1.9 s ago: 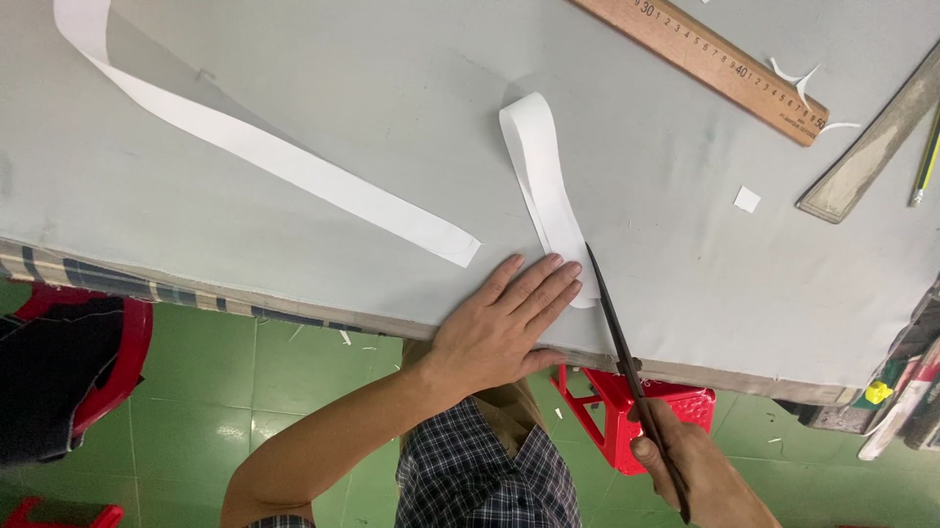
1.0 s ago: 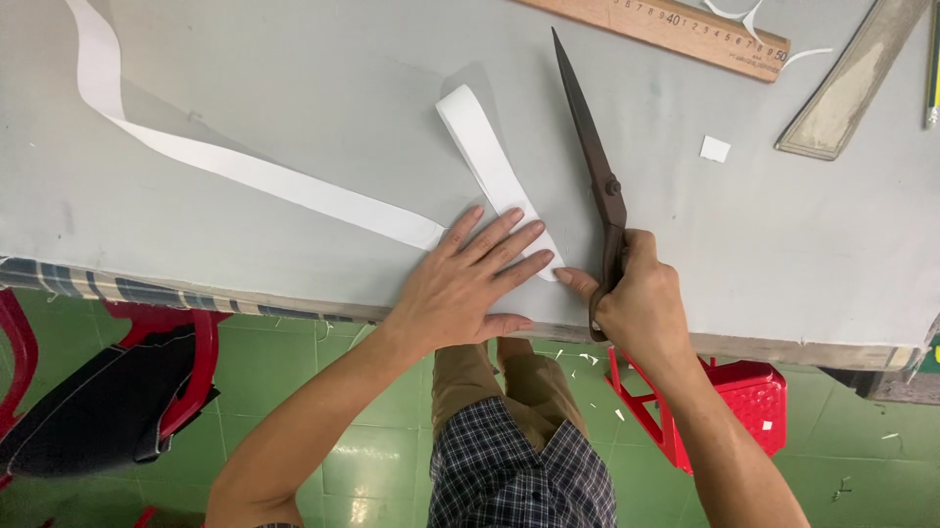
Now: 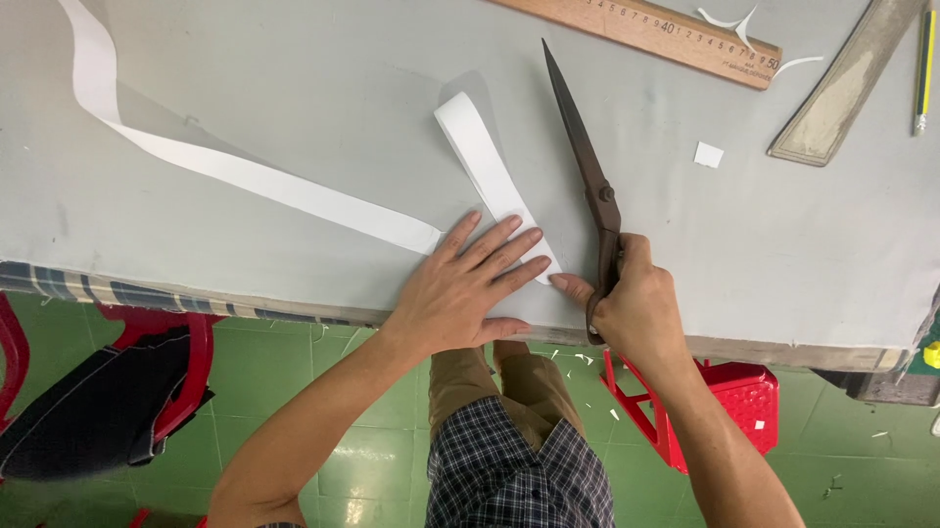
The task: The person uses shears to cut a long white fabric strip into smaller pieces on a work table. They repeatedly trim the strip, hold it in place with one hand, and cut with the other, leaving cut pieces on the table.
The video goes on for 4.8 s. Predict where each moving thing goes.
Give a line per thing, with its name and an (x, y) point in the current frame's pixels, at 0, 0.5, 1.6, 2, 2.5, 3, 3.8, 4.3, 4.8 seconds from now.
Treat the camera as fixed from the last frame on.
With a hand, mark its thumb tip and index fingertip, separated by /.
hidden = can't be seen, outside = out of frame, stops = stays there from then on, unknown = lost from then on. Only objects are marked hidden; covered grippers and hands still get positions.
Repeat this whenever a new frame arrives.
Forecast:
large dark tailor's shears: (602, 195) (600, 196) (599, 196) (627, 368) (607, 396) (606, 388) (607, 385) (611, 379) (613, 379)
left hand: (536, 334)/(554, 258) (535, 331)/(552, 257) (541, 352)/(546, 270) stops
right hand: (555, 283)/(614, 256) (553, 282)/(614, 253) (549, 282)/(613, 254) (615, 436)/(614, 408) (626, 485)/(600, 455) (606, 460)/(595, 434) (607, 457)/(603, 434) (614, 449)/(609, 433) (614, 448)/(616, 430)

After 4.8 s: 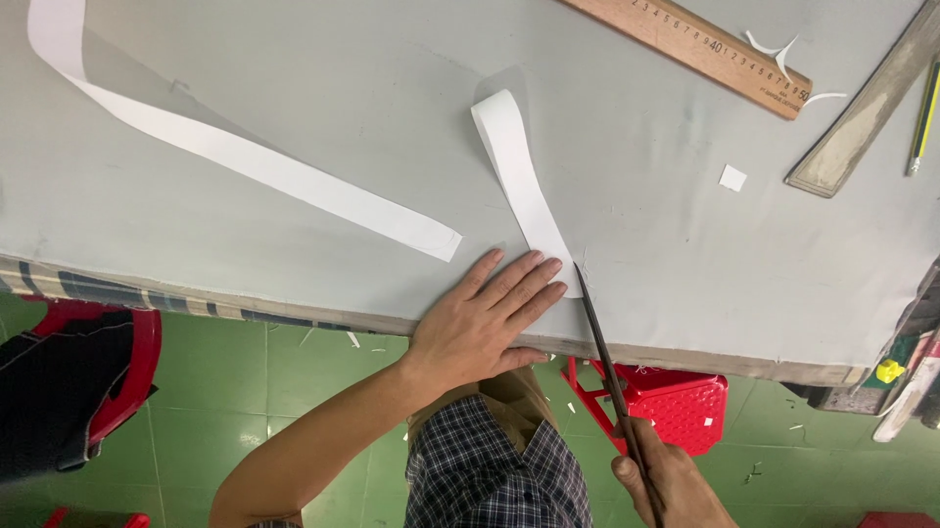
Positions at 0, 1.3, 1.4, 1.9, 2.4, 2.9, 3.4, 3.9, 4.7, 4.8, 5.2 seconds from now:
large dark tailor's shears: (614, 387) (746, 373) (745, 374) (790, 346) outside hidden hidden outside outside outside outside
white fabric strip: (523, 191) (582, 196) (652, 58) outside stops
long white fabric strip: (228, 150) (228, 150) (228, 150) (217, 129) (668, 274) (883, 266) (571, 249) (430, 240) (457, 44) (453, 48) (443, 97)
left hand: (551, 359)/(567, 281) (636, 147)/(609, 146) outside (415, 264)/(442, 181) (896, 420)/(839, 419) (624, 455)/(629, 443) unknown
right hand: (618, 457)/(612, 437) (692, 441)/(681, 416) (686, 429)/(674, 413) (686, 410)/(704, 376) outside unknown

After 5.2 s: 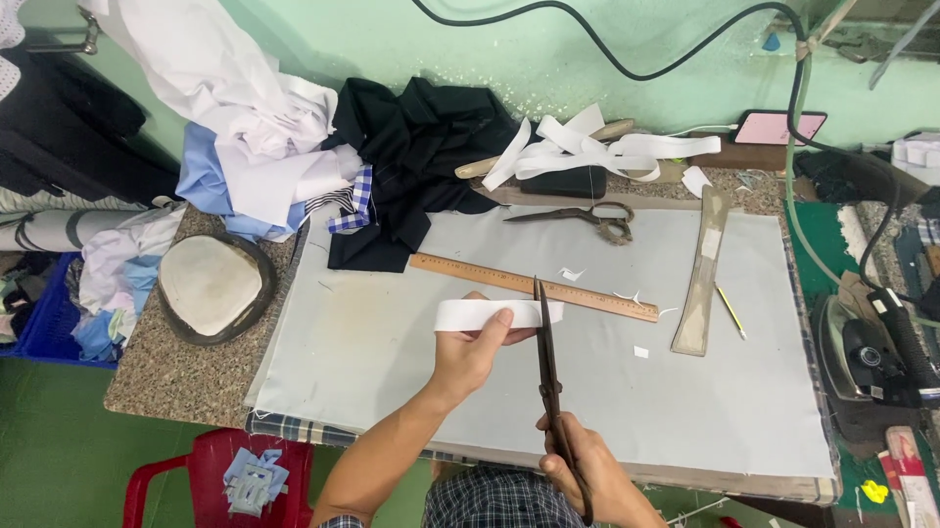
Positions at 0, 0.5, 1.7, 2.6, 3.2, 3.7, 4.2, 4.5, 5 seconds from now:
large dark tailor's shears: (551, 390) (550, 383) (553, 369) stops
right hand: (543, 455)/(537, 435) (530, 449)/(531, 421) (528, 432)/(537, 409) (528, 436)/(537, 413) (528, 433)/(538, 414) (530, 434)/(540, 416) stops

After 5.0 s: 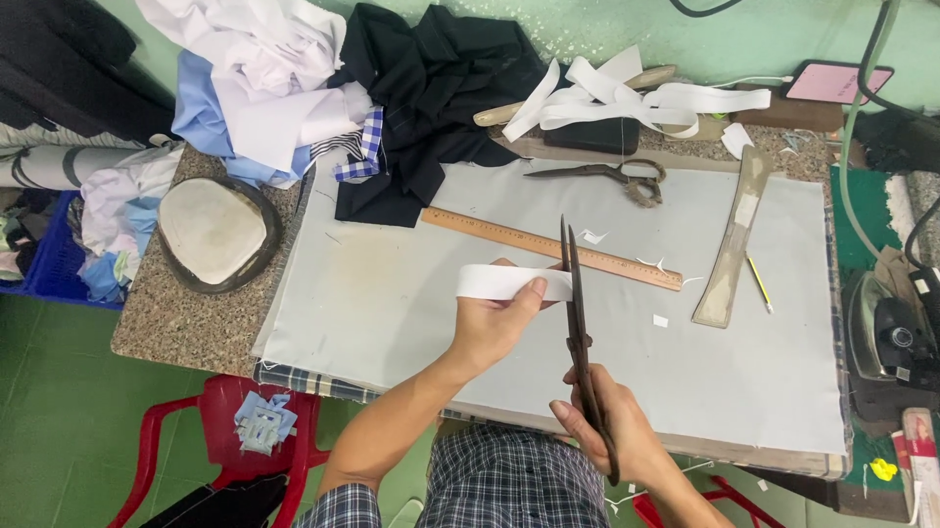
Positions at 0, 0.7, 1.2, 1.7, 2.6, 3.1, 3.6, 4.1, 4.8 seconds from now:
large dark tailor's shears: (579, 345) (583, 346) (586, 347) (588, 350) (593, 355) stops
long white fabric strip: (502, 282) (501, 280) (501, 276) (501, 274) (501, 270) (498, 270) (500, 265) (502, 258) (504, 257)
right hand: (557, 402)/(565, 390) (564, 402)/(573, 394) (569, 405)/(578, 394) (574, 406)/(583, 395) (582, 412)/(587, 404) (583, 413)/(593, 404) (588, 413)/(597, 407) (592, 411)/(601, 401) (593, 412)/(605, 408)

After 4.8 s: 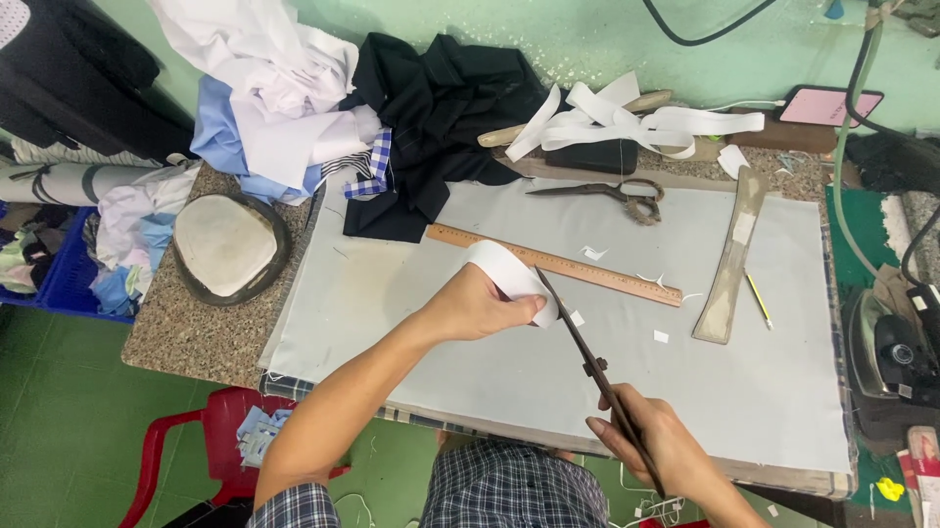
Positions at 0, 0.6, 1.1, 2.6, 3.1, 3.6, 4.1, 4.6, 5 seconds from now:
large dark tailor's shears: (595, 368) (596, 374) (664, 319) (602, 358) (583, 357) (579, 358) stops
long white fabric strip: (505, 270) (509, 275) (556, 327) (598, 337) (568, 305) (571, 287) (567, 285) stops
left hand: (538, 302)/(522, 317) (541, 308)/(531, 323) (593, 354)/(602, 338) (599, 308)/(585, 316) (564, 261)/(561, 278) (565, 268)/(561, 288) (559, 268)/(555, 291) stops
right hand: (593, 423)/(605, 420) (594, 430)/(607, 426) (599, 372)/(628, 356) (604, 445)/(565, 391) (573, 433)/(557, 397) (558, 423)/(557, 396) stops

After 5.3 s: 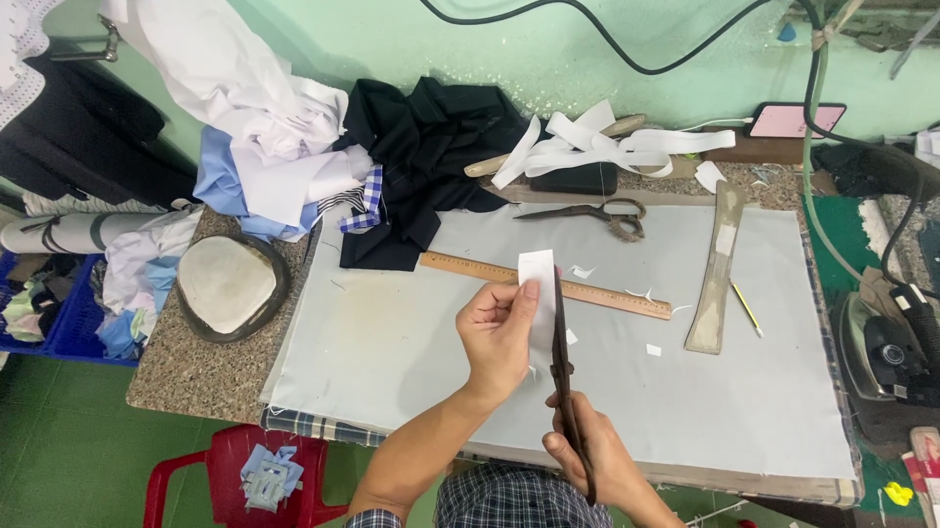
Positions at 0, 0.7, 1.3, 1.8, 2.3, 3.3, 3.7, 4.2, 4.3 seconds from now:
long white fabric strip: (539, 301) (537, 306) (537, 315) (551, 318) stops
left hand: (531, 288)/(530, 304) (528, 292)/(527, 309) (528, 290)/(529, 306) (544, 309)/(546, 318) (546, 310)/(547, 321) (545, 313)/(543, 323) (548, 314)/(545, 324) (551, 321)/(549, 329) (550, 321)/(548, 332)

